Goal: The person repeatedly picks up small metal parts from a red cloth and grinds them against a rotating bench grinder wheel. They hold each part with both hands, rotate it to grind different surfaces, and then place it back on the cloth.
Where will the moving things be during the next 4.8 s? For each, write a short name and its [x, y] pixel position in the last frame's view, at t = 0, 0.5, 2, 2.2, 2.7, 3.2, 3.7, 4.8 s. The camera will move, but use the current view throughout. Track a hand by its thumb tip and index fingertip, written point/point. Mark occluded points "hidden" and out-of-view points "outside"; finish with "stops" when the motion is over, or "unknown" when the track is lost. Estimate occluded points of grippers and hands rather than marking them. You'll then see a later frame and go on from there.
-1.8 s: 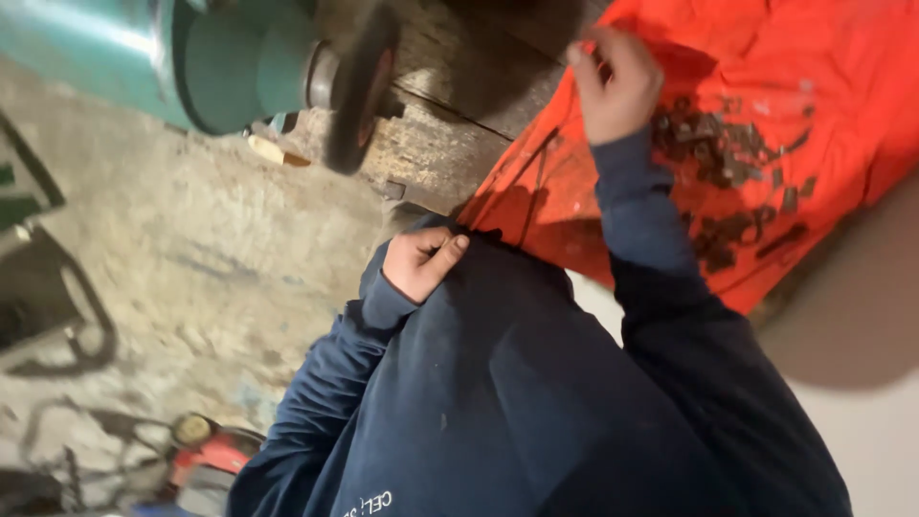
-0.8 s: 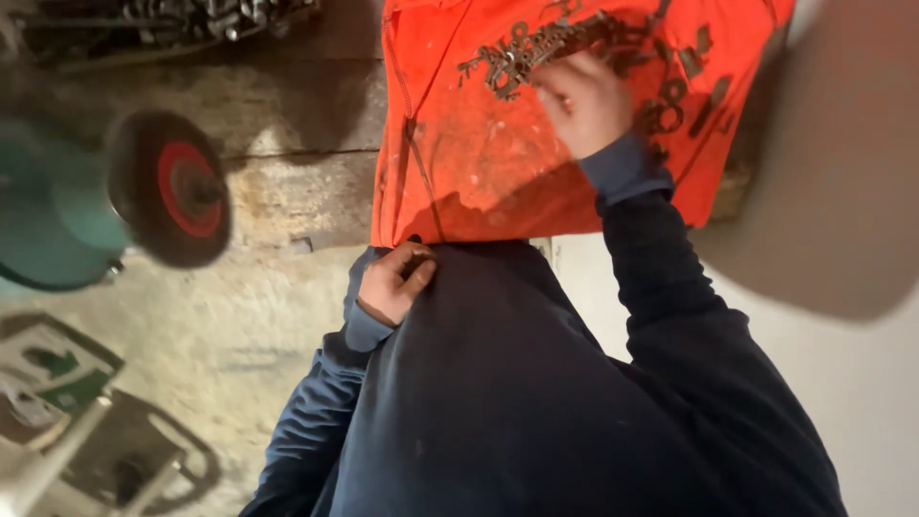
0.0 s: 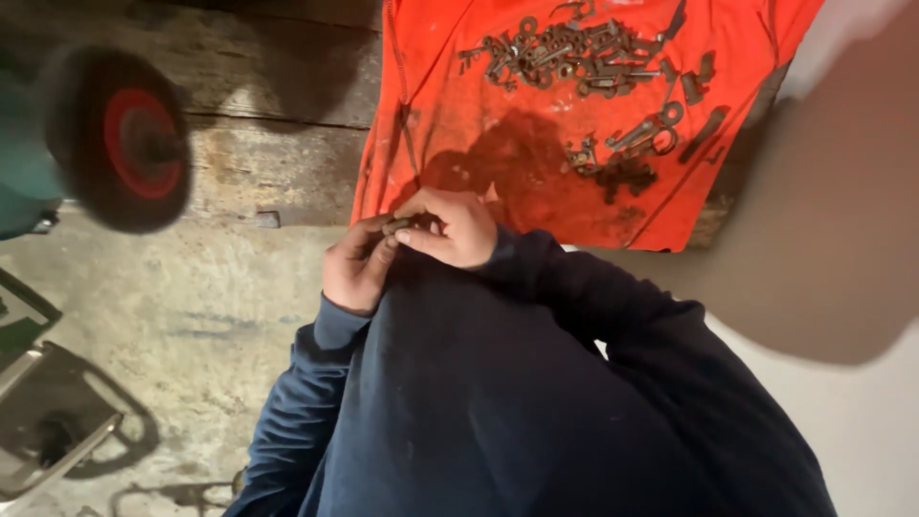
small dark metal bolt: [404, 225] [390, 235] [357, 217] [362, 216] [358, 212] [356, 212] [361, 213] [349, 219]
left hand: [396, 239]/[392, 218] [386, 241]/[393, 237] [353, 225]/[357, 224] [361, 221]/[362, 220] [354, 219]/[354, 220] [356, 221]/[357, 217] [353, 220]/[360, 220] [351, 230]/[347, 223]
right hand: [404, 235]/[401, 220] [393, 242]/[388, 226] [364, 212]/[363, 209] [363, 212]/[363, 213] [363, 206]/[367, 214] [356, 207]/[364, 219] [362, 200]/[378, 218] [354, 225]/[370, 223]

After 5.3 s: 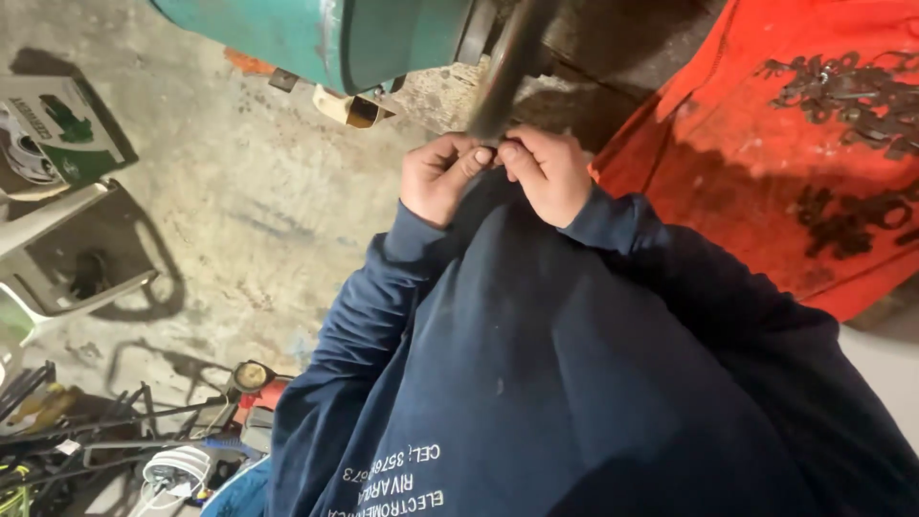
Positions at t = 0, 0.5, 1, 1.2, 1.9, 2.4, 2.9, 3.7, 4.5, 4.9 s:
small dark metal bolt: [492, 148] [480, 150] [467, 152] [466, 153] [484, 151] hidden hidden hidden [486, 166] [491, 158]
left hand: [481, 155]/[483, 152] [466, 153]/[465, 161] [452, 159]/[453, 158] [454, 160]/[453, 160] [475, 159]/[477, 150] [476, 154]/[482, 161] [478, 160]/[485, 166] [470, 163]/[477, 169] [476, 182]/[478, 172] [483, 162]/[484, 164]
right hand: [501, 147]/[497, 149] [495, 148]/[490, 151] [482, 160]/[478, 153] [481, 161]/[476, 154] [483, 166]/[480, 171] [484, 163]/[479, 168] [483, 167]/[483, 171] [475, 167]/[475, 168] [498, 166]/[495, 163] [508, 150]/[507, 147]

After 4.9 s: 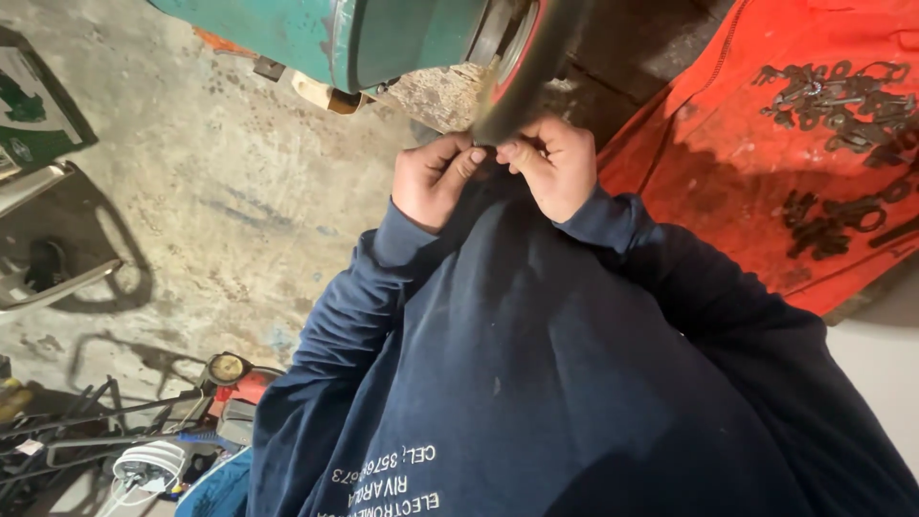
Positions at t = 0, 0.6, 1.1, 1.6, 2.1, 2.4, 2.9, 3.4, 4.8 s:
left hand: [481, 152]/[481, 154] [484, 150]/[489, 158] [478, 150]/[484, 157] [470, 155]/[476, 159] [476, 153]/[482, 158] [479, 153]/[482, 159] [467, 153]/[472, 163] [473, 153]/[476, 156] [458, 158]/[463, 161]
right hand: [506, 140]/[504, 137] [509, 137]/[515, 141] [503, 139]/[507, 141] [492, 142]/[507, 138] [502, 139]/[513, 136] [504, 138]/[516, 134] [494, 143]/[504, 134] [496, 145]/[497, 137] [486, 151]/[492, 142]

